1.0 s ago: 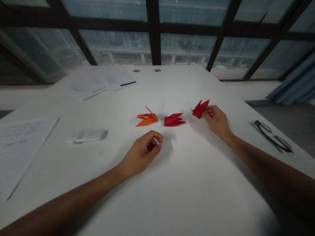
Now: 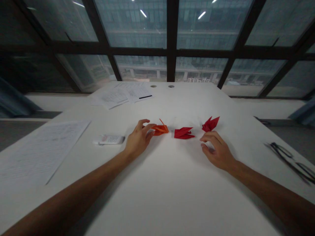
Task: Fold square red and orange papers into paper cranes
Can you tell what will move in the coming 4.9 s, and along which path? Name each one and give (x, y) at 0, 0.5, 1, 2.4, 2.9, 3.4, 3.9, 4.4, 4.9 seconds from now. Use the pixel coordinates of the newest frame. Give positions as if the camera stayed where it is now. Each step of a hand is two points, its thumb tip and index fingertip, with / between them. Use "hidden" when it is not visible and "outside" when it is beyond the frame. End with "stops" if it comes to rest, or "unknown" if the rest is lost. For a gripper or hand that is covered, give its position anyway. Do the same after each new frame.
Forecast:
orange paper crane: (160, 129) (161, 134) (177, 155) (185, 172) (184, 170) (183, 172) (184, 170) (181, 165) (185, 169)
left hand: (152, 132)/(155, 127) (157, 138)/(162, 133) (173, 150)/(174, 152) (179, 162)/(176, 167) (175, 157)/(175, 168) (180, 167)/(174, 171) (183, 180)/(183, 174) (182, 168)/(173, 165) (185, 180)/(184, 168)
right hand: (204, 144)/(200, 142) (202, 149)/(197, 148) (187, 177)/(188, 147) (186, 173)/(188, 182) (187, 172)/(190, 181) (186, 176)/(189, 175) (189, 168)/(190, 171) (186, 178)/(187, 166) (188, 177)/(186, 175)

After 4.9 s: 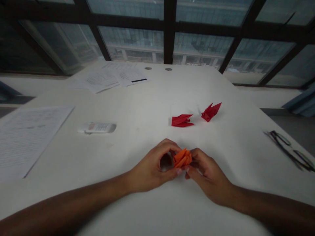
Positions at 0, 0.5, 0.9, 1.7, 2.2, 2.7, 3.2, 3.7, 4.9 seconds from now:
orange paper crane: (182, 159) (180, 149) (182, 155) (178, 156) (176, 154) (177, 152) (179, 152) (177, 148) (178, 147)
left hand: (182, 171)/(182, 158) (182, 160)/(175, 156) (181, 161)/(177, 160) (174, 152)/(174, 164) (175, 147)/(175, 158) (177, 153)/(177, 157) (167, 138)/(166, 143) (165, 135)/(165, 138) (170, 148)/(168, 134)
right hand: (185, 167)/(183, 164) (187, 162)/(188, 147) (184, 161)/(184, 155) (185, 162)/(188, 165) (185, 163)/(187, 158) (185, 162)/(183, 160) (190, 160)/(187, 161) (188, 156)/(181, 153) (188, 155)/(187, 145)

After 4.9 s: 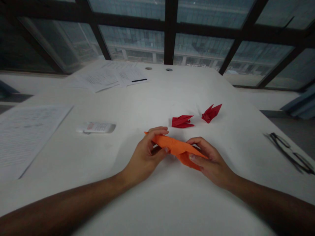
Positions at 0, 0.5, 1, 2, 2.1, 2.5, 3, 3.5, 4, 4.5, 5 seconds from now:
orange paper crane: (178, 148) (185, 164) (178, 159) (175, 156) (177, 158) (181, 151) (180, 148) (181, 144) (180, 141) (179, 148) (183, 158)
left hand: (170, 149)/(168, 135) (181, 163)/(177, 156) (176, 153)/(174, 156) (175, 156)/(181, 142) (176, 158)/(182, 145) (175, 160)/(173, 132) (173, 153)/(169, 134) (171, 150)/(177, 138) (179, 156)/(179, 139) (178, 148)/(169, 146) (178, 152)/(177, 152)
right hand: (189, 156)/(188, 146) (187, 156)/(187, 160) (191, 149)/(191, 149) (182, 167)/(185, 160) (184, 165)/(188, 164) (189, 156)/(192, 156) (193, 151)/(196, 148) (193, 149)/(193, 143) (186, 156)/(185, 155) (189, 152)/(184, 146) (188, 155)/(191, 155)

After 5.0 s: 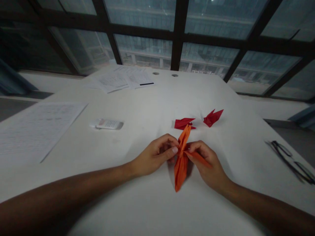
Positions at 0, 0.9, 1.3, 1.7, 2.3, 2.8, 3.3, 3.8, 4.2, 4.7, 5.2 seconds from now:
orange paper crane: (183, 156) (180, 147) (177, 142) (175, 144) (176, 146) (181, 147) (183, 149) (182, 147) (181, 150) stops
left hand: (179, 150)/(178, 150) (176, 148)/(176, 131) (173, 147)/(176, 137) (173, 148)/(179, 139) (172, 152)/(174, 150) (177, 152)/(177, 149) (177, 153)/(175, 156) (178, 154)/(174, 147) (181, 165)/(181, 143) (179, 155)/(176, 153) (179, 155)/(176, 152)
right hand: (187, 154)/(190, 154) (187, 149)/(188, 145) (185, 153)/(186, 148) (183, 163)/(180, 148) (195, 149)/(190, 152) (185, 152)/(189, 150) (184, 153)/(182, 157) (184, 154)/(191, 142) (184, 154)/(189, 151) (187, 150)/(190, 147) (179, 164)/(183, 154)

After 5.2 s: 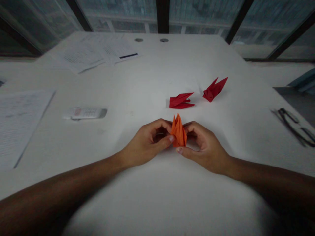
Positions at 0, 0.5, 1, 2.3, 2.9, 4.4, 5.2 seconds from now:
orange paper crane: (179, 132) (178, 129) (176, 130) (168, 134) (178, 141) (172, 130) (173, 133)
left hand: (176, 140)/(172, 137) (175, 137)/(170, 134) (174, 134)/(170, 120) (159, 115)/(155, 118) (172, 137)/(172, 113) (175, 135)/(177, 137) (171, 132)/(165, 103)
right hand: (178, 149)/(181, 137) (184, 138)/(187, 129) (182, 139)/(189, 129) (185, 148)/(177, 150) (182, 140)/(178, 136) (178, 136)/(170, 136) (180, 140)/(179, 117)

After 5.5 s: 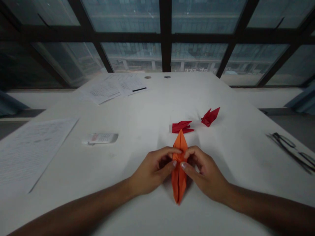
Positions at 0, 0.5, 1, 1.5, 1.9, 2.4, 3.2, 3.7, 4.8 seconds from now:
orange paper crane: (180, 163) (180, 163) (178, 175) (177, 182) (179, 182) (181, 172) (180, 166) (182, 166) (182, 156)
left hand: (178, 163)/(183, 157) (178, 161)/(175, 151) (177, 177)/(178, 168) (176, 179)/(181, 174) (177, 180)/(185, 172) (178, 165)/(176, 158) (176, 162)/(182, 154) (175, 162)/(179, 153) (170, 155)/(171, 151)
right hand: (183, 164)/(184, 163) (186, 161)/(185, 147) (184, 179)/(187, 173) (186, 186)/(184, 176) (185, 179)/(189, 175) (186, 161)/(188, 160) (183, 173)/(188, 165) (185, 169)/(187, 170) (191, 155)/(193, 144)

